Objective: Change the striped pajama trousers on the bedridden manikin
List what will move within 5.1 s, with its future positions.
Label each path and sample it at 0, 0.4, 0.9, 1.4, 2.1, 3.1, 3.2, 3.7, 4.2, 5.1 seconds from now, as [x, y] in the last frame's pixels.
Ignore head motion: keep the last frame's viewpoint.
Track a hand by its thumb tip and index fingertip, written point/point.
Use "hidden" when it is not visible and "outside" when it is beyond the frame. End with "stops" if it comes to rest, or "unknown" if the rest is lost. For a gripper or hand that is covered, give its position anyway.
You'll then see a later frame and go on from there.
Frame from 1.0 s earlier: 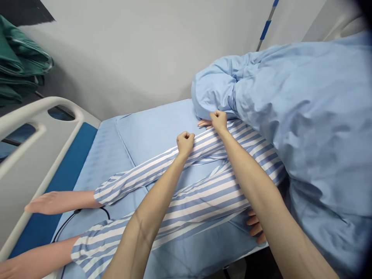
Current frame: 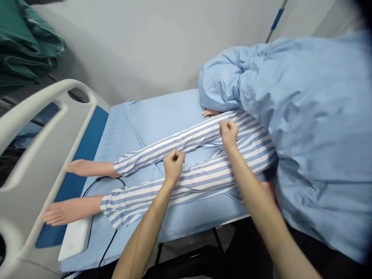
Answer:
left hand: [185, 157]/[181, 165] [156, 228]/[153, 241] [94, 246]/[99, 259] [122, 193]/[119, 204] [157, 178]/[154, 187] [194, 167]/[192, 174] [194, 167]/[192, 174] [220, 152]/[223, 159] [227, 157]/[229, 163] [118, 242]/[120, 248]
right hand: [219, 125]/[224, 134] [175, 223]/[183, 231] [116, 200]/[128, 206] [154, 180]/[165, 187] [179, 172]/[188, 179] [216, 155]/[224, 163] [225, 149]/[233, 157] [238, 146]/[244, 154] [247, 141]/[253, 150] [199, 169]/[203, 170]

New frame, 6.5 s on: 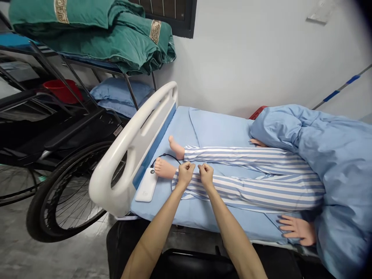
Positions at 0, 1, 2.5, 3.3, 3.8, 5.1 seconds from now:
left hand: [193, 165]/[189, 171] [214, 167]/[208, 172] [292, 180]/[286, 184] [213, 191]/[209, 203] [197, 171]/[192, 179] [209, 165]/[204, 170]
right hand: [199, 164]/[204, 172] [239, 170]/[244, 178] [293, 178]/[297, 185] [293, 179]/[295, 185] [269, 188]/[272, 197] [238, 170]/[243, 177]

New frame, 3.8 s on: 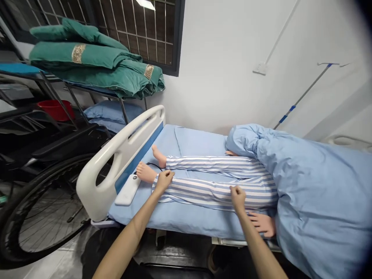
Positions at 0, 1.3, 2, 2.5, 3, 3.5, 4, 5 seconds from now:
left hand: [174, 173]/[170, 181] [185, 170]/[182, 175] [214, 169]/[210, 173] [228, 179]/[226, 183] [228, 181]/[225, 184] [179, 198]/[173, 205] [165, 179]/[162, 183] [142, 165]/[143, 165]
right hand: [232, 186]/[236, 194] [209, 173]/[214, 179] [231, 178]/[236, 184] [247, 169]/[246, 170] [250, 177]/[251, 182] [249, 180]/[253, 185] [242, 182]/[246, 186] [237, 180]/[239, 182]

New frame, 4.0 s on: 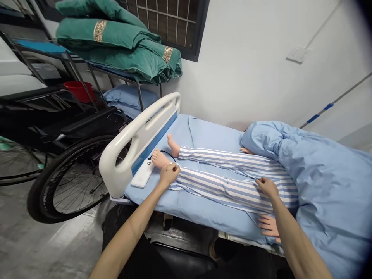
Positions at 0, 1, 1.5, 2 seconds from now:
left hand: [177, 168]/[174, 171] [156, 150]/[157, 150] unknown
right hand: [256, 181]/[260, 186] [250, 178]/[252, 181] [212, 161]/[213, 149] [213, 160]/[214, 147]

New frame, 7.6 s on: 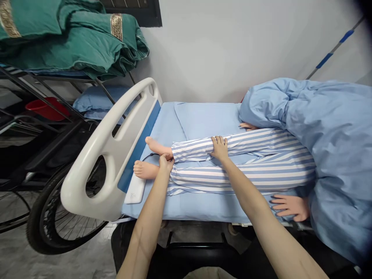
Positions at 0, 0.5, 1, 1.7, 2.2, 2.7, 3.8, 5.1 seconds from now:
manikin leg in striped pajamas: [206, 148] [209, 144] [225, 118] [209, 137] [206, 143] [207, 144] [215, 143] [215, 143]
left hand: [154, 153]/[153, 160] [149, 154]/[147, 162] [159, 108]/[161, 93] unknown
right hand: [211, 151]/[212, 138] [213, 147]/[214, 134] [228, 126]/[235, 106] [213, 142]/[216, 127] [210, 146]/[211, 133] [212, 150]/[213, 136] [245, 264]/[249, 258] [198, 219]/[198, 216]

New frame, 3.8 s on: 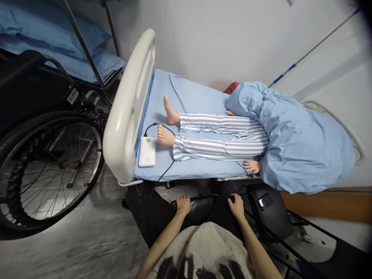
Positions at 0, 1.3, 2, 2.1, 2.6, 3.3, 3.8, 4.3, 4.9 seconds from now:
manikin leg in striped pajamas: [209, 150] [209, 150] [209, 150] [209, 150] [209, 150] [209, 150] [213, 150] [215, 149] [237, 129]
left hand: [193, 202]/[189, 199] [156, 195]/[155, 190] [167, 183]/[164, 179] [172, 182]/[168, 178] [188, 183]/[188, 178] [187, 148]/[191, 137] [183, 148]/[186, 140] [189, 151]/[185, 149] [228, 109]/[226, 113]
right hand: [230, 199]/[230, 196] [198, 179]/[198, 177] [204, 180]/[205, 182] unknown

